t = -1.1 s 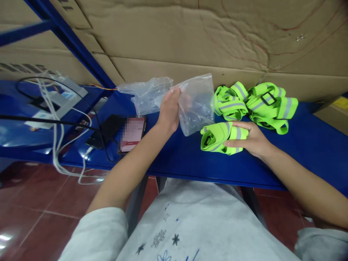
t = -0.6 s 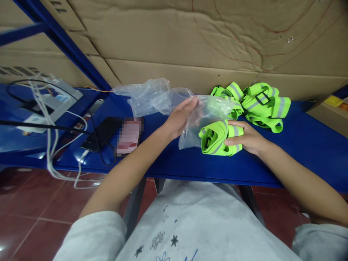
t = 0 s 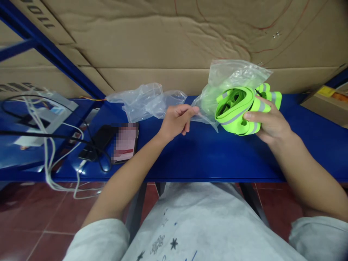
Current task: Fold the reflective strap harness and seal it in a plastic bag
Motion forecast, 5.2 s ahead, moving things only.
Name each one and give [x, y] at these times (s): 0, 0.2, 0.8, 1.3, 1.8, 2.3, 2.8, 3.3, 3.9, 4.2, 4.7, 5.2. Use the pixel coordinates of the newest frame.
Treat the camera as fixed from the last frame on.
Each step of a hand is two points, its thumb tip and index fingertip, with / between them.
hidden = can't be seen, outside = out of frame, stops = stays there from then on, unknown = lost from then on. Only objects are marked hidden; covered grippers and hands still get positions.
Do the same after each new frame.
folded neon reflective harness: [241, 111] [239, 113] [217, 135] [215, 152] [218, 159] [222, 145] [225, 141] [233, 112] [228, 128] [224, 130] [218, 131] [213, 129]
clear zip plastic bag: [228, 87] [224, 88] [205, 92] [200, 118] [199, 124] [201, 121] [196, 129] [198, 124] [196, 129] [192, 128] [189, 127] [189, 124]
left hand: [202, 108]/[197, 120] [203, 113]/[190, 122] [204, 117]/[189, 115] [204, 127]/[201, 120] [189, 129]/[191, 119] [199, 134]/[196, 119] [190, 150]/[197, 119] [206, 138]/[206, 109] [211, 144]/[212, 113] [211, 145]/[210, 112] [211, 145]/[215, 113] [211, 141]/[223, 116]
right hand: [235, 119]/[238, 101] [237, 120]/[240, 101] [214, 143]/[209, 130] [219, 158]/[208, 146] [219, 165]/[205, 150] [224, 151]/[214, 137] [227, 141]/[218, 126] [229, 114]/[231, 104] [224, 130]/[224, 116] [220, 133]/[220, 121] [211, 129]/[214, 119] [215, 125]/[216, 116]

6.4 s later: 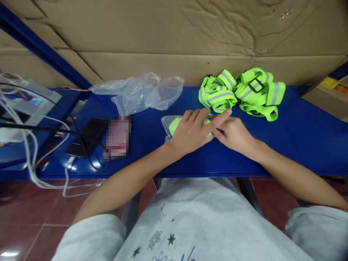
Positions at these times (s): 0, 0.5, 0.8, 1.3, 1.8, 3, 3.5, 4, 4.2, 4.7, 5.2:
folded neon reflective harness: [189, 127] [180, 127] [195, 123] [205, 139] [208, 139] [204, 138] [208, 144] [208, 153] [207, 156] [206, 163] [205, 167]
clear zip plastic bag: [189, 127] [186, 128] [197, 123] [208, 133] [209, 134] [206, 133] [209, 137] [209, 147] [208, 151] [208, 159] [207, 163]
left hand: [213, 132]/[225, 111] [212, 132]/[225, 109] [207, 141]/[215, 97] [208, 124]/[201, 103] [210, 114]/[211, 116] [212, 117]/[210, 113] [218, 126]/[216, 119] [223, 133]/[220, 117] [223, 136]/[220, 120] [224, 144]/[220, 123] [225, 147]/[222, 130]
right hand: [212, 126]/[210, 132] [208, 138]/[198, 136] [217, 139]/[213, 138] [227, 133]/[238, 137] [226, 118]/[237, 113] [224, 115]/[227, 118] [222, 121]/[226, 123] [220, 130]/[226, 130] [219, 133]/[223, 133] [216, 137]/[221, 137] [212, 138]/[215, 134]

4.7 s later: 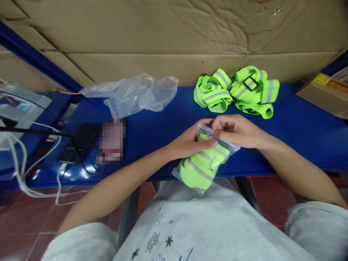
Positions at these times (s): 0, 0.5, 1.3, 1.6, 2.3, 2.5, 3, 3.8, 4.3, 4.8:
folded neon reflective harness: [202, 165] [201, 168] [202, 165] [202, 164] [198, 158] [199, 159] [197, 154] [193, 145] [180, 118] [178, 117]
clear zip plastic bag: [204, 160] [204, 164] [204, 163] [203, 162] [200, 155] [200, 156] [199, 150] [194, 143] [180, 116] [177, 115]
left hand: [220, 144]/[216, 123] [221, 147]/[218, 129] [215, 127]/[211, 122] [213, 127]/[206, 128] [209, 122]/[203, 126] [211, 127]/[205, 129] [207, 116]/[202, 125] [194, 111]/[192, 119] [168, 91]/[170, 93] [166, 92]/[165, 88]
right hand: [212, 138]/[217, 137] [208, 138]/[211, 135] [207, 132]/[207, 127] [210, 127]/[209, 120] [204, 130]/[208, 133] [204, 132]/[209, 133] [206, 128]/[210, 131] [206, 122]/[208, 127] [210, 119]/[208, 106] [195, 147]/[184, 136]

